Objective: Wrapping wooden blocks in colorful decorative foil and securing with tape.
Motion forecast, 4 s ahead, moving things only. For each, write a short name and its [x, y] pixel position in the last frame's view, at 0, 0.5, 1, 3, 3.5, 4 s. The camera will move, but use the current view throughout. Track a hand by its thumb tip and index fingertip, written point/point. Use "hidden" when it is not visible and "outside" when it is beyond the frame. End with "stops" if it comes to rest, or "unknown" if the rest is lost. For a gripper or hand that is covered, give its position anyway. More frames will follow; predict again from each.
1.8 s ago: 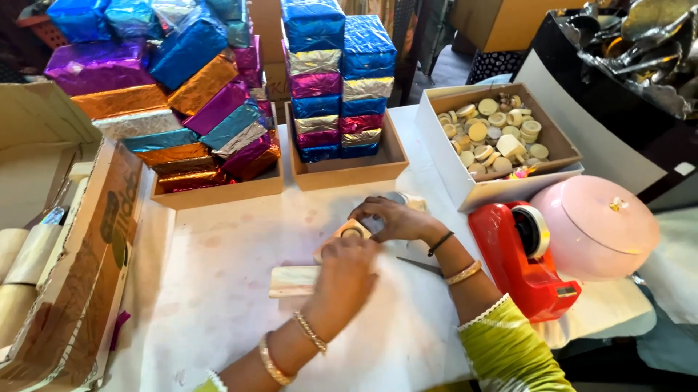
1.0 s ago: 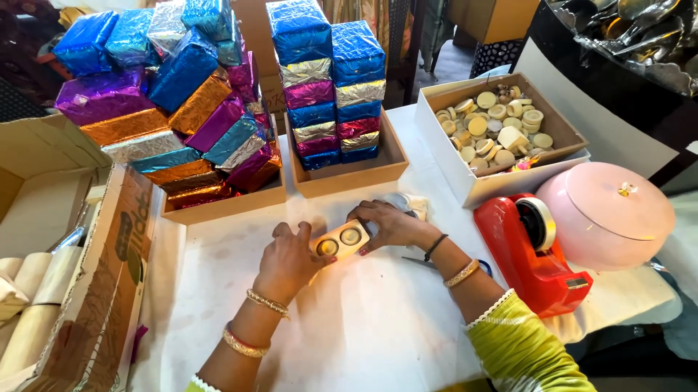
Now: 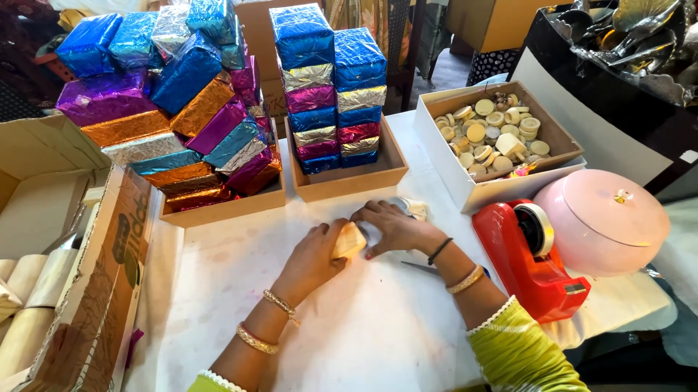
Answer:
wooden box base with two round holes: [351, 246] [308, 239] [281, 246] stops
flat wooden box lid: [345, 238] [301, 232] [245, 249] stops
white wiping cloth: [405, 210] [412, 207] [372, 289] hidden hidden [328, 214]
left hand: [345, 261]/[344, 222] [349, 256]/[347, 226] [438, 371]/[447, 348] outside outside outside
right hand: [370, 258]/[356, 223] [414, 230]/[405, 196] [389, 291]/[369, 270] unknown

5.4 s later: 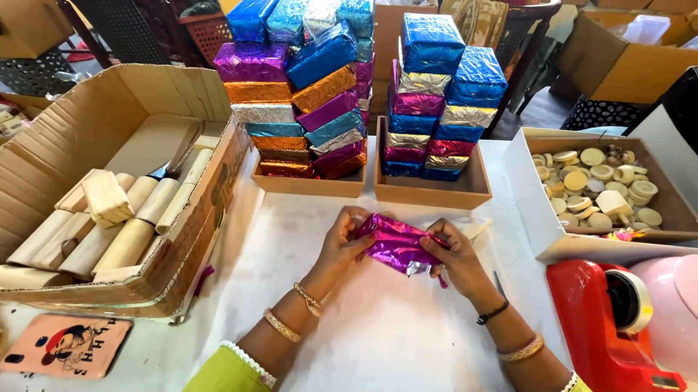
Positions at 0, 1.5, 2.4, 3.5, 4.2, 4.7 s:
magenta foil sheet: [399, 244] [387, 238] [385, 226] [407, 231] [413, 243] [412, 243]
left hand: [374, 237]/[368, 218] [392, 244]/[398, 239] [385, 247]/[383, 227] [403, 260]/[399, 240] [410, 261]/[401, 240] [399, 258]/[400, 239]
right hand: [422, 241]/[426, 244] [393, 273]/[406, 255] [423, 242]/[425, 234] [416, 256]/[416, 243] [421, 264]/[427, 252] [418, 266]/[424, 254]

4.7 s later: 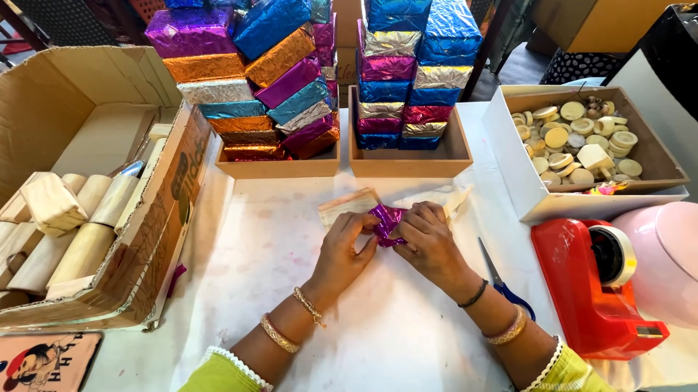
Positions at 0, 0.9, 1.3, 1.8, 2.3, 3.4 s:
magenta foil sheet: [387, 224] [387, 234] [388, 237] [384, 239] [392, 246] [397, 255]
right hand: [396, 247]/[401, 234] [391, 249]/[394, 241] [393, 250]/[393, 238] [388, 251]/[392, 243] [385, 250]/[388, 231] [387, 246]/[384, 230]

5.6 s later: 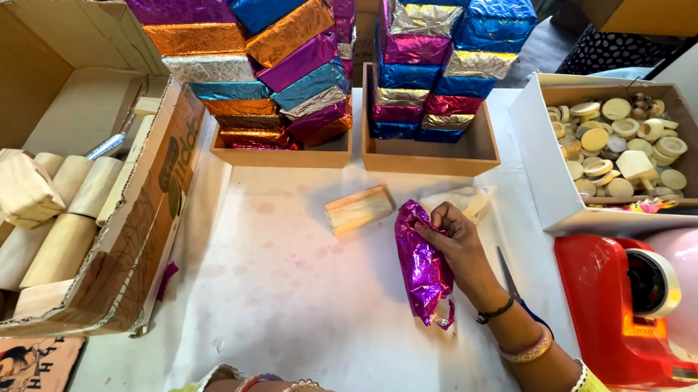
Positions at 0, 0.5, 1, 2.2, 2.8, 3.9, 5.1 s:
magenta foil sheet: [422, 264] [411, 265] [417, 263] [415, 242] [421, 251] [404, 262] [390, 276]
right hand: [420, 229]/[434, 230] [420, 231]/[436, 242] [424, 227]/[421, 221] [398, 253]/[415, 229] [422, 234]/[424, 227] [420, 230]/[423, 227] [420, 234]/[421, 234]

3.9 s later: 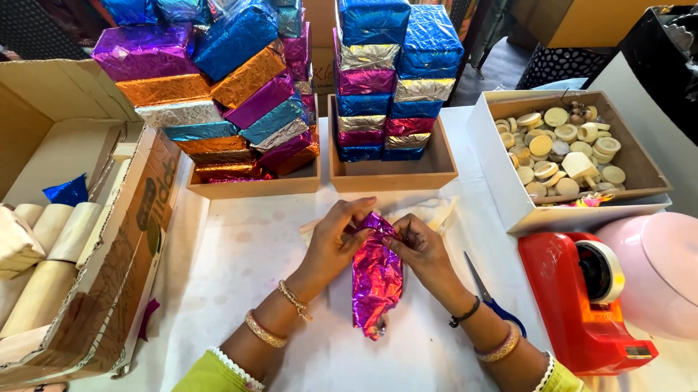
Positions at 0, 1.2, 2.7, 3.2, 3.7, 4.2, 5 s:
magenta foil sheet: [375, 272] [364, 286] [396, 282] [401, 277] [398, 283] stops
left hand: [368, 236]/[374, 202] [377, 234]/[370, 236] [380, 242]/[377, 233] [379, 256]/[385, 246] [376, 243]/[386, 226] [380, 246]/[382, 239] [378, 250]/[385, 244]
right hand: [388, 241]/[391, 237] [388, 244]/[390, 244] [412, 219]/[410, 217] [404, 226]/[411, 218] [396, 232]/[406, 222] stops

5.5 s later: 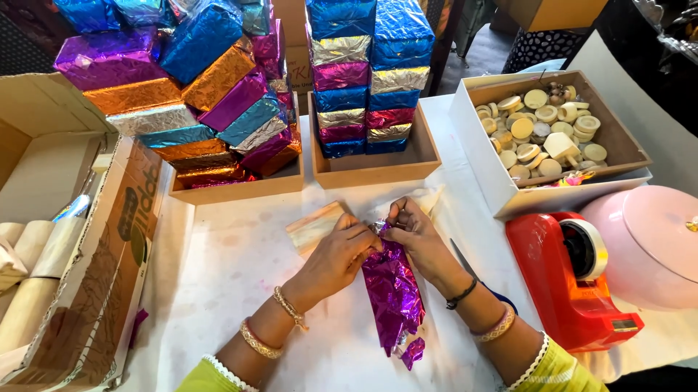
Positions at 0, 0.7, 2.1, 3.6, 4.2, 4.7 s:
magenta foil sheet: [394, 291] [407, 278] [400, 263] [379, 241] [389, 249] [397, 247]
left hand: [370, 254]/[377, 248] [377, 259]/[387, 249] [385, 271]/[380, 249] [377, 265]/[374, 249] [377, 276]/[380, 272] [378, 288]/[386, 286]
right hand: [384, 233]/[391, 217] [389, 220]/[398, 213] [387, 222]/[387, 206] [382, 232]/[380, 206] [380, 231]/[374, 206] [384, 223]/[380, 201]

